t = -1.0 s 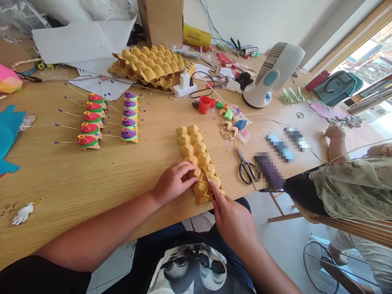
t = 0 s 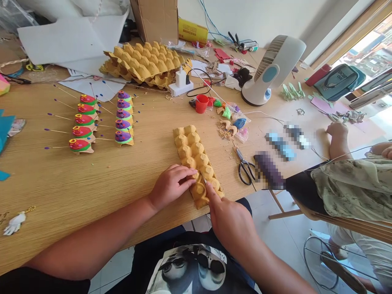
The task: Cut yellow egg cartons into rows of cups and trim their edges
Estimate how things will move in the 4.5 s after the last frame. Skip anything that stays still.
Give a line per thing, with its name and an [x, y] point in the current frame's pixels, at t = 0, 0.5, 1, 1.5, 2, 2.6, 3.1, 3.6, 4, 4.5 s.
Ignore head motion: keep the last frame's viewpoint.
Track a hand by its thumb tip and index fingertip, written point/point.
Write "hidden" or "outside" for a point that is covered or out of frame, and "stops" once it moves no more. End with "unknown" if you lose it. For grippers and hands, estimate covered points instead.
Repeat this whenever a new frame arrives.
red utility knife: [206, 185] [204, 181] [208, 187] [211, 196] [210, 189] [208, 189] [206, 186] [206, 184] [208, 189] [206, 186]
right hand: [215, 206]/[208, 183] [215, 204]/[208, 183] [218, 214]/[210, 189] [223, 224]/[214, 196] [218, 209]/[212, 186] [216, 211]/[210, 186] [216, 211]/[209, 187] stops

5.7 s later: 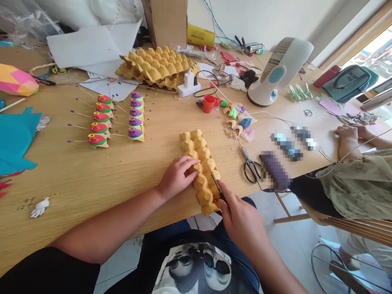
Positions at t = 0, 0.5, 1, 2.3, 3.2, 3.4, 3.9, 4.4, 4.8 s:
red utility knife: [219, 188] [209, 176] [210, 177] [208, 175] [214, 187] [217, 184] [211, 179] [218, 181] [209, 175]
right hand: [223, 200]/[218, 181] [218, 198]/[213, 177] [220, 198]/[211, 177] [223, 200]/[212, 179] [227, 207]/[219, 186] [226, 202]/[219, 180] [226, 204]/[215, 180] [223, 199]/[219, 179] [222, 198]/[213, 177]

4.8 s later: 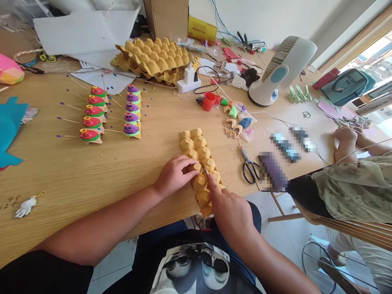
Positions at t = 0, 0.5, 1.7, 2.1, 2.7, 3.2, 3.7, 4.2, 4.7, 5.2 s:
yellow two-row egg carton strip: [200, 169] [202, 171] [203, 177] [202, 178] [202, 179] [201, 176] [202, 179] [201, 177] [203, 179] [205, 177]
red utility knife: [208, 175] [209, 179] [207, 171] [206, 172] [206, 171] [204, 169] [207, 175] [204, 168] [209, 176] [212, 166]
left hand: [198, 170]/[199, 163] [198, 171]/[199, 164] [194, 162]/[198, 155] [195, 163]/[197, 157] [195, 163]/[197, 158] [195, 164]/[197, 159] [195, 164]/[197, 158] [195, 164]/[197, 159] [196, 165]/[197, 160] [196, 165]/[198, 154]
right hand: [220, 199]/[213, 178] [221, 200]/[210, 177] [215, 188]/[210, 169] [217, 194]/[207, 172] [215, 192]/[208, 170] [215, 191]/[209, 171] [215, 193]/[209, 171] [216, 193]/[209, 172] [218, 198]/[211, 176] [215, 179]/[212, 159]

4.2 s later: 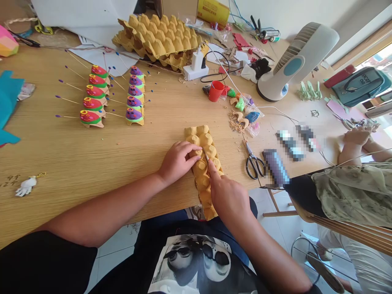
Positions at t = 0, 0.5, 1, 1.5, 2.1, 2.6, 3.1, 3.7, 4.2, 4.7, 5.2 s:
yellow two-row egg carton strip: [205, 169] [206, 171] [208, 169] [207, 173] [207, 174] [206, 172] [207, 175] [207, 174] [208, 174] [210, 176] [211, 174]
red utility knife: [208, 160] [212, 169] [216, 159] [208, 154] [210, 158] [206, 148] [208, 153] [209, 156] [216, 164] [206, 146] [203, 141]
right hand: [219, 186]/[212, 164] [220, 190]/[215, 168] [219, 172]/[217, 152] [213, 170]/[211, 153] [215, 173]/[211, 154] [214, 170]/[211, 151] [217, 172]/[210, 152] [219, 177]/[212, 156] [221, 177]/[218, 157] [211, 160]/[210, 143] [214, 160]/[208, 140]

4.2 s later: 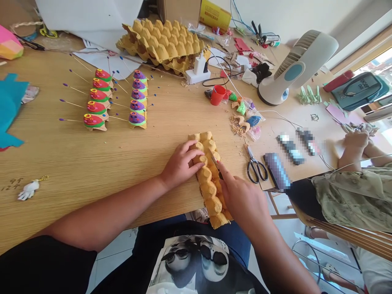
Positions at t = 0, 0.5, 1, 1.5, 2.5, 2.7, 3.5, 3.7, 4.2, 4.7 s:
red utility knife: [217, 167] [208, 150] [205, 145] [207, 148] [217, 163] [215, 164] [211, 164] [211, 166] [210, 157] [210, 157]
left hand: [203, 162]/[203, 155] [204, 165]/[202, 147] [204, 165]/[202, 157] stops
right hand: [223, 181]/[220, 160] [213, 164]/[212, 147] [215, 164]/[210, 143] [217, 164]/[209, 144] [224, 178]/[219, 156] [222, 179]/[219, 158] [223, 185]/[214, 162] [225, 186]/[214, 164] [221, 177]/[214, 154] [221, 175]/[214, 154]

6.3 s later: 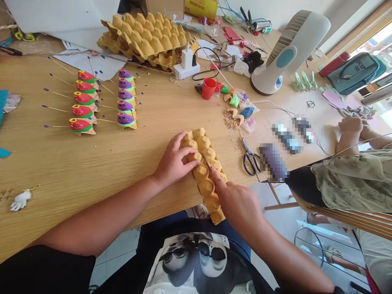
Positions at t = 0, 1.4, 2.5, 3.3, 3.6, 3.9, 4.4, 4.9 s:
yellow two-row egg carton strip: [206, 173] [209, 171] [209, 170] [203, 122] [195, 91] [193, 89] [193, 97] [196, 92]
red utility knife: [210, 169] [235, 160] [223, 140] [228, 144] stops
left hand: [197, 160]/[196, 153] [197, 159]/[195, 152] [195, 156]/[196, 148] [192, 152]/[183, 127] [196, 139]/[185, 122] [193, 137]/[182, 121] [190, 141]/[183, 125] [192, 143]/[183, 126]
right hand: [225, 191]/[213, 167] [241, 176]/[240, 159] [224, 151]/[224, 138] [214, 143]/[222, 119] unknown

